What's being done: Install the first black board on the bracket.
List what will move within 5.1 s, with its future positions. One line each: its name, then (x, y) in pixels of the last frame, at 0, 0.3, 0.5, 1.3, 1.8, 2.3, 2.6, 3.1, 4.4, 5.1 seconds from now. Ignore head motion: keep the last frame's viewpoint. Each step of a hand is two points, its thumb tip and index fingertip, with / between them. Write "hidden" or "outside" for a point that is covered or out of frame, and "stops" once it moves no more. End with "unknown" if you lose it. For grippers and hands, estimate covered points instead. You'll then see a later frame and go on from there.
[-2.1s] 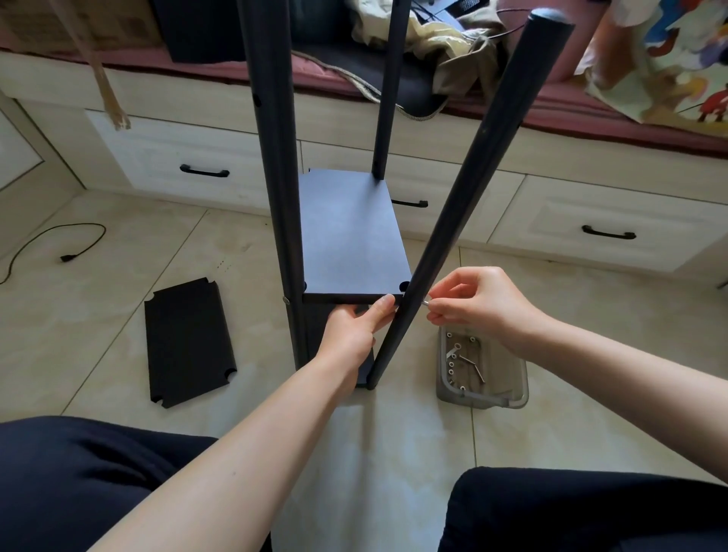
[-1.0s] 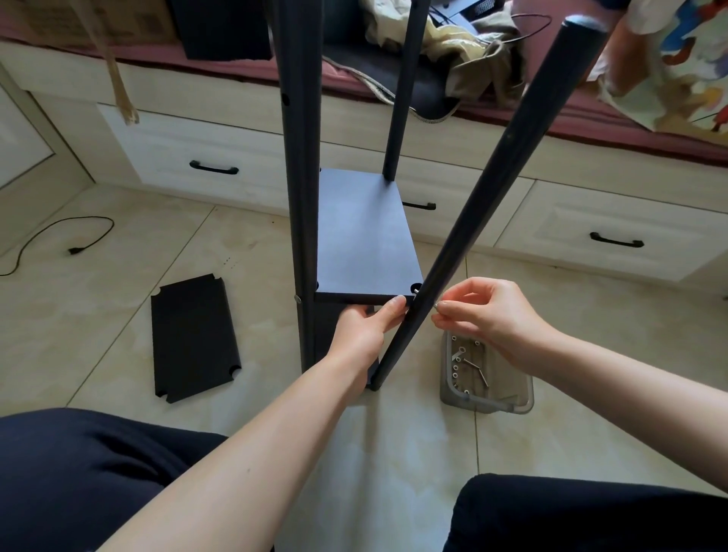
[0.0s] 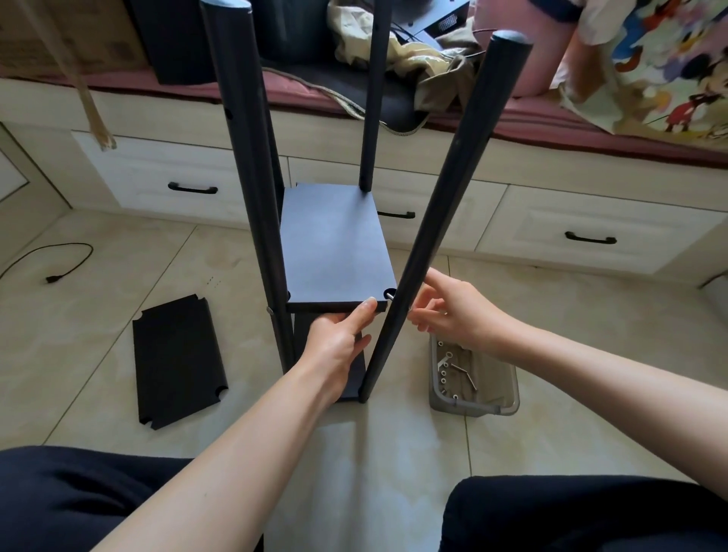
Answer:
black metal shelf rack: (336, 244) (333, 242) (331, 243) (327, 247) (317, 253) (308, 256) (305, 257) stops
left hand: (373, 302)/(375, 301) (358, 285)/(369, 294) (354, 284)/(357, 300) (344, 295)/(357, 305) (331, 307)/(354, 312) (322, 318)/(308, 368) (361, 347)/(340, 283) (361, 340)/(339, 313) (359, 330)/(338, 281) (351, 335)/(339, 297)
right hand: (403, 311)/(395, 283) (399, 307)/(382, 275) (394, 307)/(378, 273) (387, 316)/(370, 292) (367, 334)/(371, 297) (362, 342)/(347, 301) (356, 342)/(353, 289) (358, 305)/(350, 317) (337, 303)/(338, 319) (351, 300)/(340, 311)

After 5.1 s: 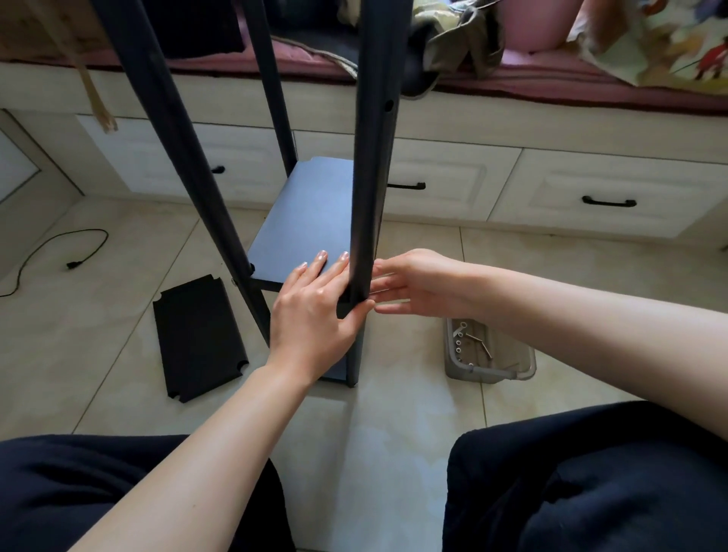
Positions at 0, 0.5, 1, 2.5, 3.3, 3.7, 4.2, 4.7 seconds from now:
black metal shelf rack: (315, 223) (330, 222) (350, 220) (354, 221) (335, 217) (312, 207) (203, 236) (169, 296)
left hand: (369, 302)/(355, 266) (365, 303)/(351, 280) (375, 290)/(355, 271) (378, 292)/(358, 266) (377, 288)/(356, 260) (351, 278)/(335, 250) (206, 296)/(199, 269) (170, 363)/(165, 345)
right hand: (367, 268)/(356, 280) (461, 298)/(450, 305) (475, 343)/(475, 346) (480, 341)/(474, 346) (369, 286)/(369, 301) (343, 274)/(344, 292) (252, 281)/(264, 289) (216, 329)/(232, 330)

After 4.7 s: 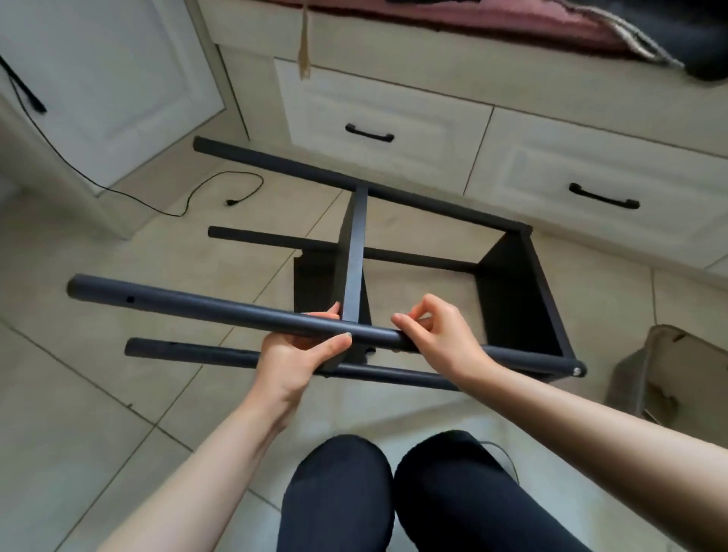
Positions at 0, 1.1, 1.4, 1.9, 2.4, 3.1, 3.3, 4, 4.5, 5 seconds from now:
black metal shelf rack: (355, 264) (347, 283) stops
silver bolt: hidden (335, 360) (334, 366) (336, 367) (336, 376) (337, 370) stops
small silver nut: hidden hidden (367, 344) (354, 329) (343, 315) (342, 326) (362, 327) hidden hidden hidden
left hand: (346, 341)/(338, 316) (340, 362)/(292, 368) (337, 363)/(321, 352) (338, 366)/(324, 360) (335, 377)/(322, 367) (341, 370)/(345, 327) stops
right hand: (390, 315)/(405, 321) (378, 341)/(400, 348) (365, 333)/(381, 334) (332, 302)/(348, 302) (331, 314)/(348, 316) (343, 323)/(359, 321) (359, 325)/(368, 327) (339, 357)/(347, 354) (340, 356)/(345, 354) (340, 357)/(338, 360)

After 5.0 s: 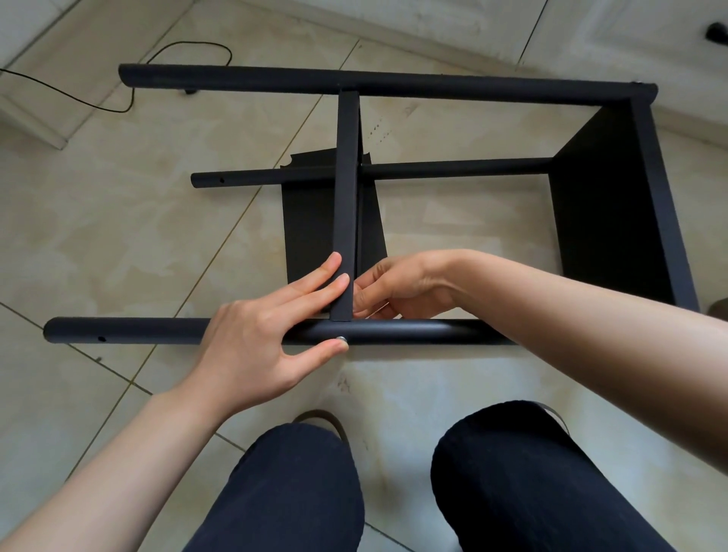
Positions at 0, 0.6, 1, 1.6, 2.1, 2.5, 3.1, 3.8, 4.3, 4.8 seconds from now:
right hand: (344, 310)/(342, 316) (341, 308)/(351, 317) (344, 312)/(346, 321) stops

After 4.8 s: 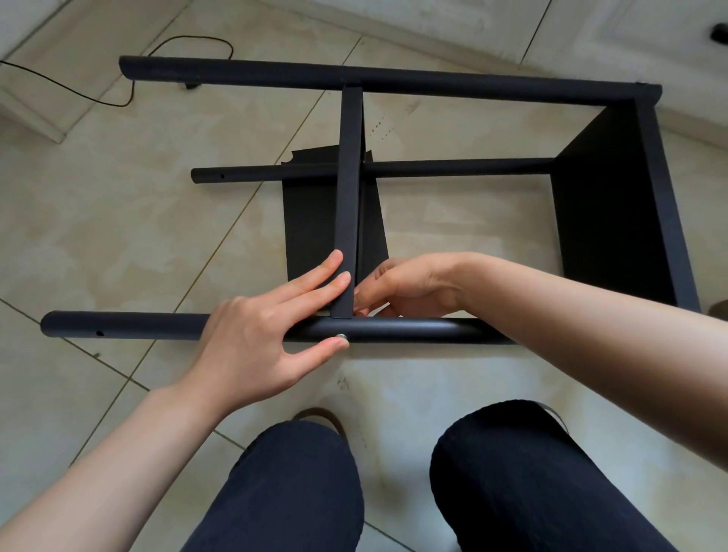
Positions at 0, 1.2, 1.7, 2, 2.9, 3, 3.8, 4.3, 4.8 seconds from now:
black metal shelf rack: (348, 203) (349, 209) (350, 209) (351, 209) (363, 184) (369, 167) hidden outside hidden
left hand: (345, 339)/(351, 272) (322, 345)/(311, 313) (332, 332)/(307, 318) (280, 339)/(279, 357) (264, 254)/(232, 236) (259, 226)/(221, 205) unknown
right hand: (354, 312)/(352, 323) (381, 337)/(377, 312) (386, 336)/(379, 313) (390, 331)/(381, 317) (410, 296)/(390, 279) (425, 283)/(401, 268) unknown

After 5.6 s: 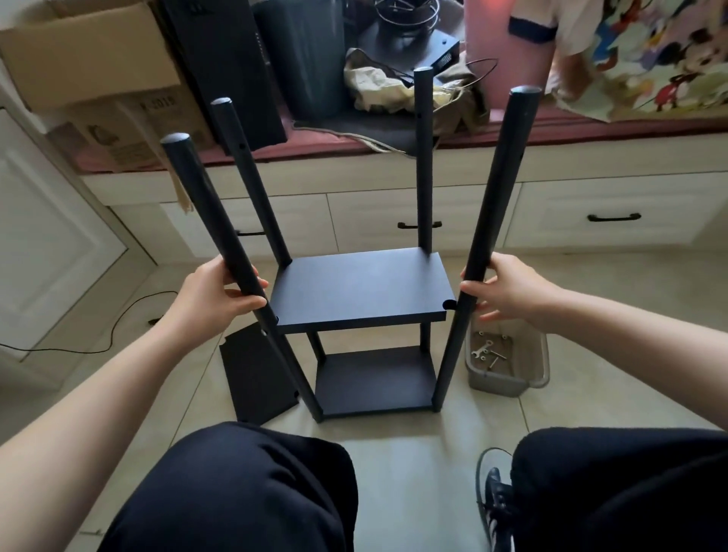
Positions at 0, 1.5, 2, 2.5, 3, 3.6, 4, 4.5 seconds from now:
black metal shelf rack: (358, 289) (366, 293) (359, 285) (356, 279) (354, 277) (358, 276) (357, 275) (363, 274)
left hand: (263, 302)/(253, 279) (410, 315)/(427, 268) (404, 310)/(410, 267) (398, 299)/(409, 260) (401, 306)/(407, 259) (451, 308)/(407, 263) (442, 302)/(404, 263) (443, 298)/(401, 269)
right hand: (462, 283)/(464, 281) (464, 297)/(463, 298) (458, 285)/(455, 286) (446, 282)/(450, 284) (440, 283)/(438, 279) (440, 283)/(435, 277) (482, 322)/(481, 319) (495, 359)/(489, 354)

